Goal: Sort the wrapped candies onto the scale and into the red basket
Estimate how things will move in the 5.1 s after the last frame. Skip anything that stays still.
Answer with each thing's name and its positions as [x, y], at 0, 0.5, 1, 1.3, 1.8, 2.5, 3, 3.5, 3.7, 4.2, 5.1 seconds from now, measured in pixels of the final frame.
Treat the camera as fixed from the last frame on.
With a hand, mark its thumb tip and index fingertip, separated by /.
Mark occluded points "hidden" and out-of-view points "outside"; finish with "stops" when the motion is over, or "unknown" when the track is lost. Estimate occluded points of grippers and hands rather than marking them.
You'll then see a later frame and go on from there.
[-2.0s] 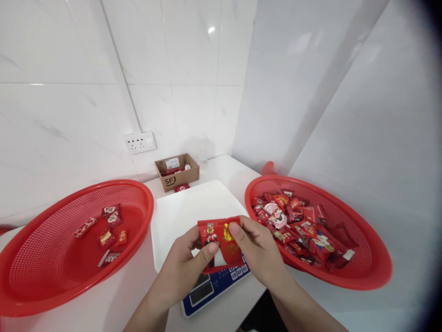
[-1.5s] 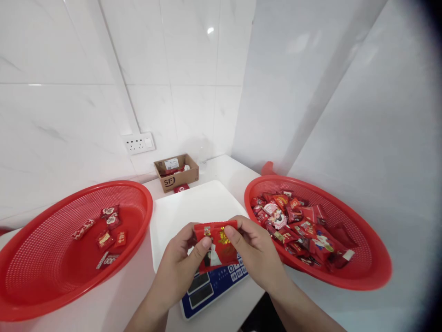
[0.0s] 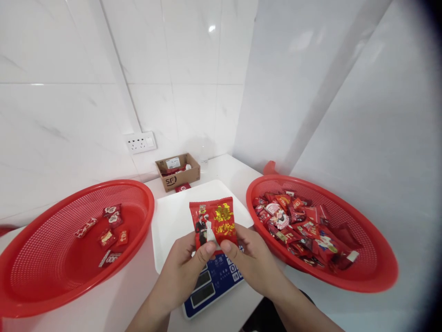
red candy packet with bride and groom picture: [213, 226] [215, 229] [211, 230] [210, 232] [211, 236] [211, 240] [208, 241] [208, 241] [208, 243] [211, 245] [211, 246]
left hand: [215, 239]/[224, 242] [212, 244]/[226, 247] [211, 238]/[223, 229] [211, 238]/[222, 227] [216, 244]/[220, 228] [219, 245]/[219, 226] [217, 244]/[216, 227] [217, 242]/[216, 228] [214, 240]/[217, 227] [217, 240]/[219, 228] [214, 238]/[222, 227]
right hand: [218, 240]/[212, 244] [220, 244]/[206, 245] [225, 238]/[232, 260] [224, 242]/[231, 260] [221, 246]/[219, 252] [219, 241]/[213, 237] [220, 242]/[215, 240] [225, 240]/[225, 248] [224, 242]/[225, 247] [224, 239]/[222, 246] [216, 228]/[207, 235]

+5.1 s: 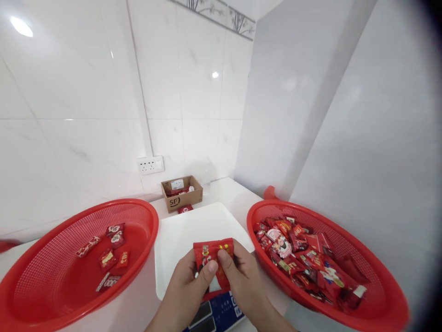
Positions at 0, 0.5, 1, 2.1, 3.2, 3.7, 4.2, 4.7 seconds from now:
red candy packet with bride and groom picture: [214, 265] [195, 233] [204, 220] [202, 214] [200, 208] [199, 215] [202, 219] [208, 224]
left hand: [217, 256]/[224, 247] [193, 225]/[196, 222] unknown
right hand: [219, 247]/[211, 254] [199, 228]/[194, 234] [207, 216]/[206, 229] [204, 214]/[200, 224] [202, 211]/[199, 219] [205, 212]/[207, 226] [207, 211]/[208, 223] [208, 215]/[206, 221]

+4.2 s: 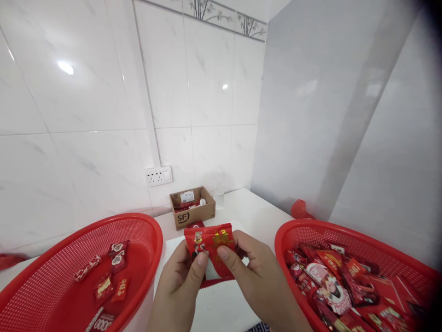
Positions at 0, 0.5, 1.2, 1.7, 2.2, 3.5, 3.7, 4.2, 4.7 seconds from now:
red candy packet with bride and groom picture: [211, 253] [220, 262] [216, 266] [216, 272] [218, 279] [221, 293] [221, 295] [219, 292] [217, 282]
left hand: [209, 247]/[209, 235] [216, 255]/[220, 241] [207, 253]/[211, 248] [205, 255]/[210, 249] [209, 255]/[211, 250] [209, 257]/[205, 252] [208, 260]/[206, 258] [205, 257]/[203, 258] [207, 255]/[203, 256]
right hand: [218, 242]/[220, 259] [219, 247]/[218, 257] [217, 252]/[215, 254] [219, 253]/[219, 261] [221, 254]/[217, 259] [223, 257]/[211, 255] [223, 259]/[210, 261] [220, 258]/[211, 262] [217, 255]/[216, 259]

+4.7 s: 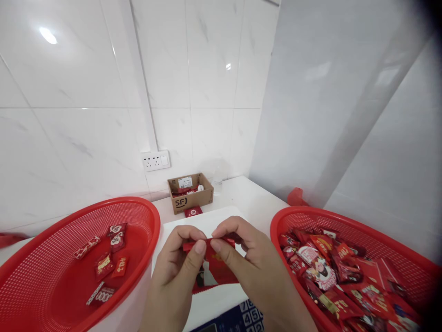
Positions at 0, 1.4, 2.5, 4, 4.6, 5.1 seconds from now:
red candy packet with bride and groom picture: [213, 264] [212, 265] [213, 266] [212, 259] [200, 234] [200, 236]
left hand: [203, 238]/[199, 239] [199, 236]/[195, 234] [200, 236]/[196, 237] [208, 249]/[208, 239] [199, 237]/[200, 227] [203, 243]/[214, 245]
right hand: [214, 238]/[212, 242] [245, 231]/[272, 258] [254, 225]/[271, 249] [223, 227]/[216, 234] [200, 249]/[201, 246] [208, 254]/[202, 257]

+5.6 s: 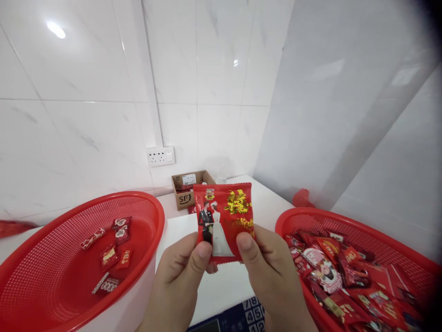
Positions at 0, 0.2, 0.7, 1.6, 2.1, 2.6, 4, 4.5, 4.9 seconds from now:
red candy packet with bride and groom picture: [224, 222] [221, 222] [211, 223] [186, 265] [202, 260] [207, 243] [229, 249] [210, 241] [136, 235]
left hand: [210, 239]/[215, 267] [207, 238]/[216, 260] [215, 235]/[221, 236] [115, 260]/[92, 241] unknown
right hand: [235, 230]/[213, 258] [223, 243]/[208, 249] [217, 234]/[214, 245] [180, 283]/[168, 259] [196, 293]/[197, 254] [189, 265]/[203, 237] outside outside unknown

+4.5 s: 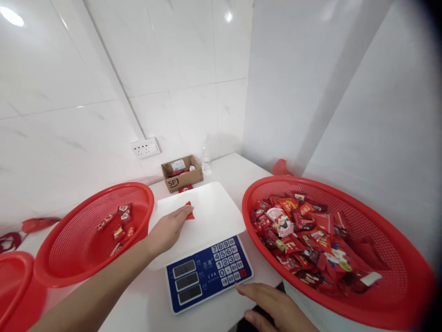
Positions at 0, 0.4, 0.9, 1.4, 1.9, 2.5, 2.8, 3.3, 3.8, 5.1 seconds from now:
red candy packet with bride and groom picture: [186, 212] [129, 215] [178, 220] stops
small red candy with pale gold label: hidden hidden hidden hidden [283, 216] [228, 218] [211, 223] stops
left hand: [184, 218]/[193, 208] [130, 210]/[136, 202] [195, 248]/[201, 226] [198, 251]/[204, 231] [197, 252]/[203, 233] [208, 258]/[213, 239] [202, 261]/[209, 241] [208, 264]/[217, 246] [212, 271]/[220, 252] unknown

